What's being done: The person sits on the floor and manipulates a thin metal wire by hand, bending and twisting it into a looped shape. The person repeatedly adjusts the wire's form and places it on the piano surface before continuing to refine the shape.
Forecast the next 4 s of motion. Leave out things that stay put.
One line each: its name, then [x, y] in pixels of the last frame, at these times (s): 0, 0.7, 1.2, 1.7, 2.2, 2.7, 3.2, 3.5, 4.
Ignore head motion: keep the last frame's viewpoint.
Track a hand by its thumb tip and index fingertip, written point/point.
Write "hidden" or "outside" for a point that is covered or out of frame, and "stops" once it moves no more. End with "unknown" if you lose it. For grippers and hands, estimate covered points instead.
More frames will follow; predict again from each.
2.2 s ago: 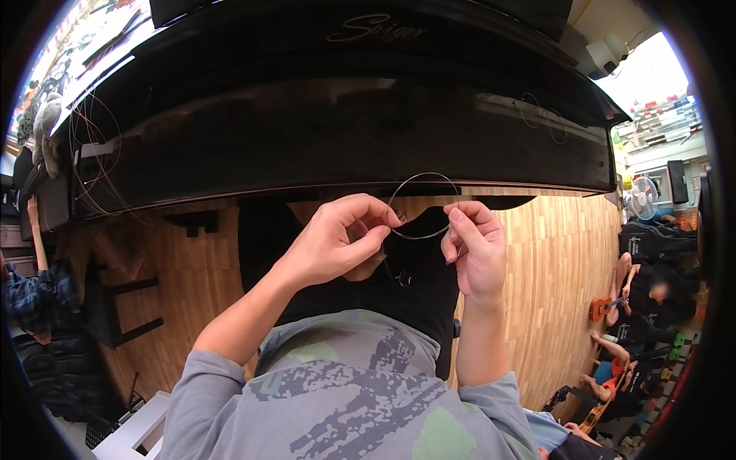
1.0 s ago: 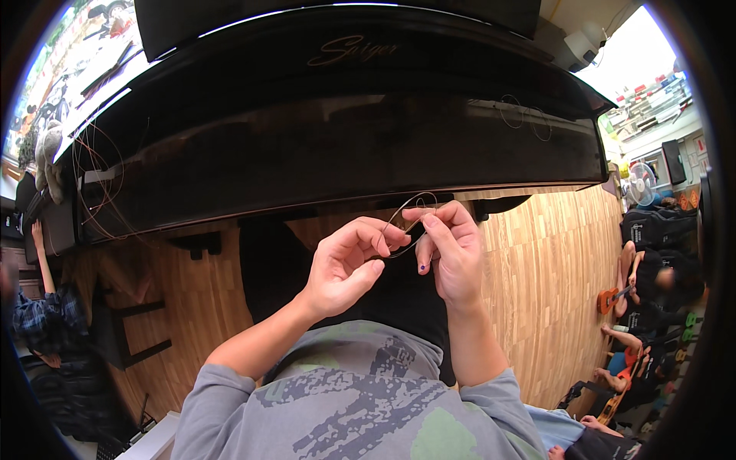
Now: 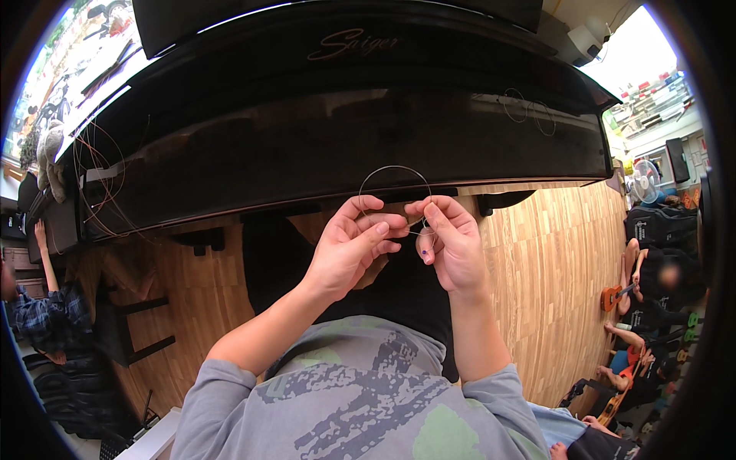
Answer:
thin metal wire coiled into a loop: [394, 199] [403, 209] [380, 197] [391, 199] [391, 181] [396, 174] [376, 197] [374, 188] [352, 197]
left hand: [381, 221]/[379, 203] [397, 240]/[396, 231] [362, 215]/[366, 210] [364, 212]/[367, 212] [376, 216]/[374, 197] [385, 214]/[392, 204] [377, 227]/[374, 224] [372, 220]/[378, 215] [332, 228]/[338, 218]
right hand: [435, 203]/[422, 204] [430, 218]/[427, 213] [413, 217]/[405, 217] [415, 212]/[414, 221] [421, 201]/[412, 207] [415, 205]/[412, 207] [404, 218]/[401, 224] [400, 224]/[393, 227] [374, 217]/[369, 231]

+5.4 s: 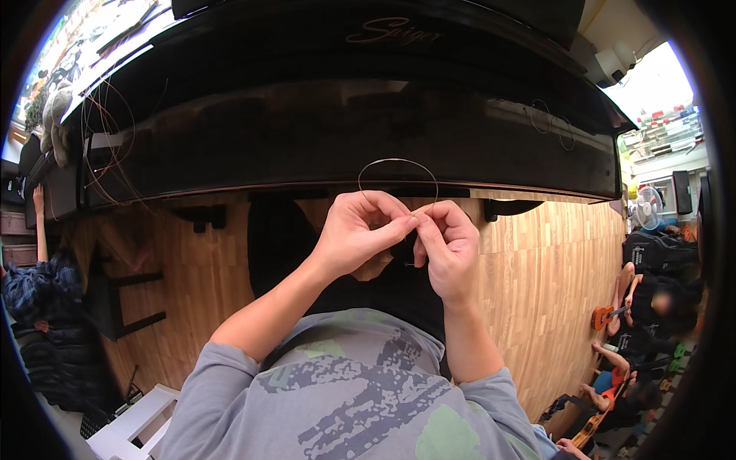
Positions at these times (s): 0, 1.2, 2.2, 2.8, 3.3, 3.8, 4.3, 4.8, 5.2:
thin metal wire coiled into a loop: [398, 185] [397, 205] [401, 189] [421, 207] [394, 215] [426, 187] [424, 190] stops
left hand: [412, 221]/[402, 221] [408, 222]/[408, 213] [415, 222]/[403, 187] [414, 219]/[417, 201] [388, 190]/[406, 187] [387, 209]/[395, 202] [374, 201]/[378, 202] [396, 212]/[388, 202] [398, 209]/[390, 201]
right hand: [423, 214]/[417, 218] [429, 230]/[427, 224] [427, 217]/[434, 214] [424, 223]/[415, 219] [421, 238]/[416, 223] [464, 192]/[445, 200] [459, 197]/[443, 219] [458, 202]/[455, 202] [417, 230]/[419, 219]

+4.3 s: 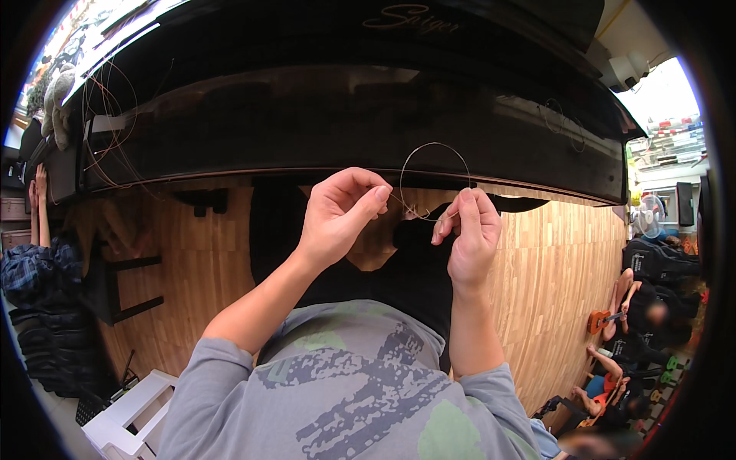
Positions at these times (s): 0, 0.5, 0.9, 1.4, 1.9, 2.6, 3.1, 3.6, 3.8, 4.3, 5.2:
left hand: [383, 189]/[386, 190] [406, 201]/[398, 191] [408, 199]/[400, 190] [407, 200]/[400, 192] [397, 186]/[392, 182] [398, 183]/[391, 185] [399, 185]/[391, 185] [402, 185]/[391, 185] [398, 179]/[390, 180] [404, 193]/[394, 192] [400, 189]/[393, 189]
right hand: [469, 190]/[452, 211] [469, 195]/[466, 195] [425, 222]/[428, 210] [426, 231]/[433, 224] [437, 227]/[443, 228] [428, 235]/[440, 239] [430, 226]/[441, 226] [424, 231]/[436, 231] [424, 227]/[436, 227] [440, 216]/[450, 207] [406, 225]/[410, 222]

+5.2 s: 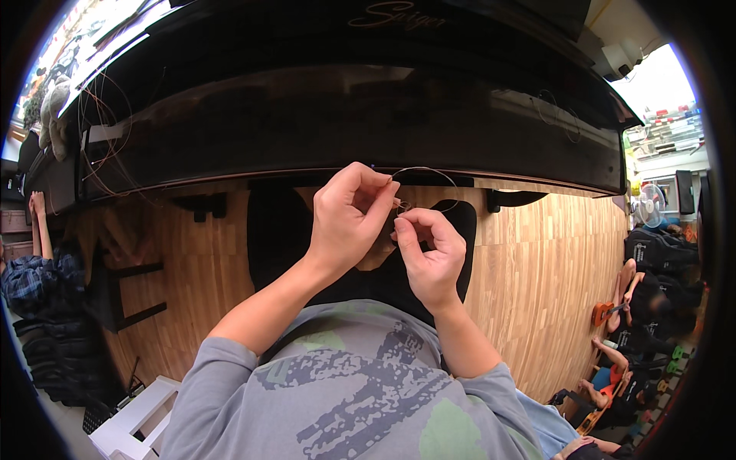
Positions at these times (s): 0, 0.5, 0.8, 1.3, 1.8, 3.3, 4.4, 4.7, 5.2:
thin metal wire coiled into a loop: [423, 191] [419, 171] [431, 184] [419, 183] [418, 183] [411, 208] [424, 194] [420, 194] [414, 195]
left hand: [393, 187]/[386, 187] [385, 180]/[381, 178] [398, 192]/[389, 188] [390, 186]/[382, 181] [387, 188]/[383, 173] [383, 205]/[395, 192] [398, 207]/[394, 183] [392, 203]/[391, 182] [402, 198]/[393, 174]
right hand: [401, 223]/[405, 220] [434, 211]/[429, 212] [440, 210]/[434, 212] [446, 212]/[432, 204] [446, 195]/[429, 221] [447, 177]/[434, 188] [455, 176]/[443, 178] [450, 176]/[440, 179] [442, 176]/[434, 177]

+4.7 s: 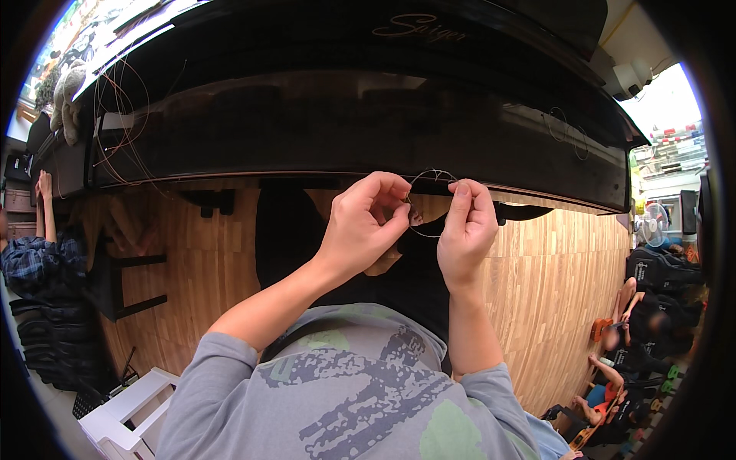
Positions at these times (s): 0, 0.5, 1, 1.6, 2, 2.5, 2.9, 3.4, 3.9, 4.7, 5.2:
thin metal wire coiled into a loop: [434, 202] [427, 203] [431, 198] [414, 221] [337, 162] [478, 87] [485, 100] [542, 114] [554, 120] stops
left hand: [405, 210]/[405, 190] [415, 206]/[408, 181] [394, 189]/[403, 183] [402, 221]/[414, 230] [314, 155]/[340, 174] [491, 117]/[492, 101] [506, 125]/[517, 102] [551, 141]/[560, 111] [379, 281]/[381, 292] [263, 248]/[347, 196] [187, 162]/[243, 118]
right hand: [462, 186]/[452, 189] [454, 186]/[446, 187] [465, 185]/[453, 187] [434, 199]/[425, 203] [428, 231]/[412, 229] [410, 232]/[404, 233] [553, 169]/[563, 166] [563, 139]/[581, 135] [390, 271]/[373, 261] [425, 213]/[384, 171] [519, 198]/[441, 135]

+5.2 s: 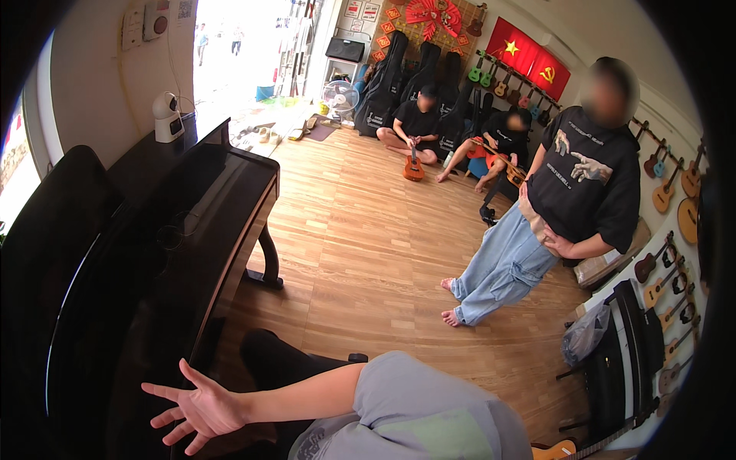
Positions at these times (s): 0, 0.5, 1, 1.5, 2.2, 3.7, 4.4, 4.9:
long thin metal wire: hidden hidden hidden hidden outside [104, 457] [128, 459] [187, 455]
right hand: [186, 355]/[145, 385] [139, 396]/[130, 431] [152, 384]/[141, 424] [159, 402]/[154, 441] outside outside [195, 458]/outside [207, 429]/[204, 438]

